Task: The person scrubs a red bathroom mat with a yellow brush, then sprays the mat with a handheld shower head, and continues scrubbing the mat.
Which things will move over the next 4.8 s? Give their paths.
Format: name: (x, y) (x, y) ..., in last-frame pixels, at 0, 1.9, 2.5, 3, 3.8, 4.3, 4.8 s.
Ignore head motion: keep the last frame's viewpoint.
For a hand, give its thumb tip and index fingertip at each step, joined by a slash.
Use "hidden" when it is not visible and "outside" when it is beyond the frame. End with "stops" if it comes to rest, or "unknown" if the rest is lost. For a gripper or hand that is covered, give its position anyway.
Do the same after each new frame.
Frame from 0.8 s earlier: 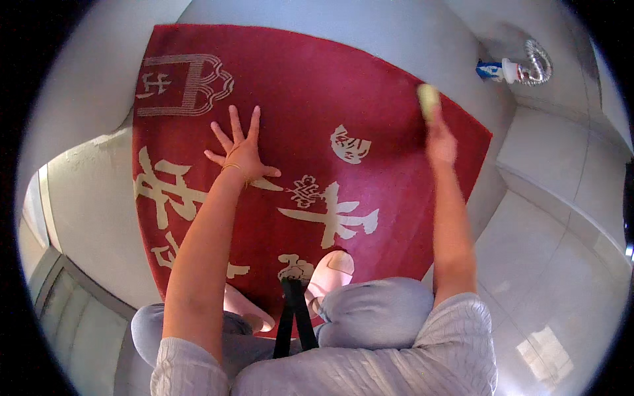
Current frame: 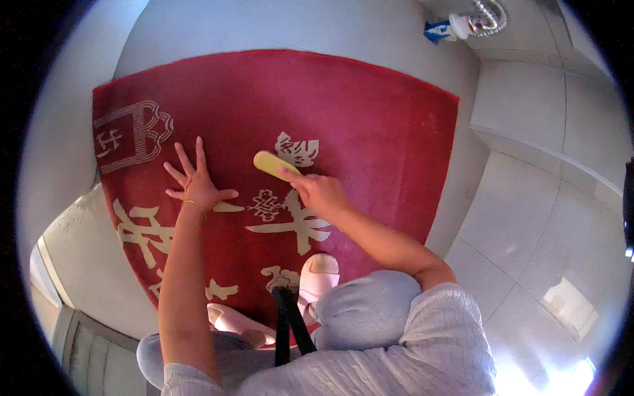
yellow scrub brush: (277, 167) (439, 194) (413, 154) (203, 77) (126, 107) (144, 223) (148, 251)
right hand: (314, 176)/(308, 171) (430, 201)/(428, 196) (399, 170)/(406, 156) (221, 93)/(213, 86) (137, 111)/(132, 100) (148, 219)/(140, 211) (150, 245)/(145, 235)

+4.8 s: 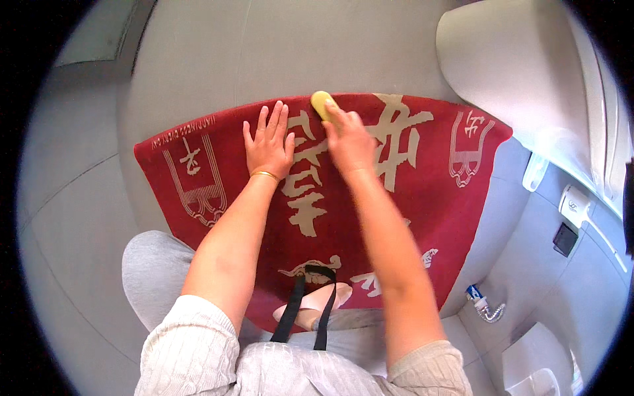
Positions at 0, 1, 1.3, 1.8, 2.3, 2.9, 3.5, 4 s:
yellow scrub brush: (326, 109) (322, 134) (466, 183) (448, 191) (363, 186) (241, 140) (178, 173) (166, 192)
right hand: (343, 120)/(349, 109) (332, 150)/(336, 134) (452, 184)/(463, 179) (446, 204)/(450, 197) (373, 197)/(375, 188) (261, 153)/(263, 145) (187, 186)/(188, 178) (173, 190)/(174, 183)

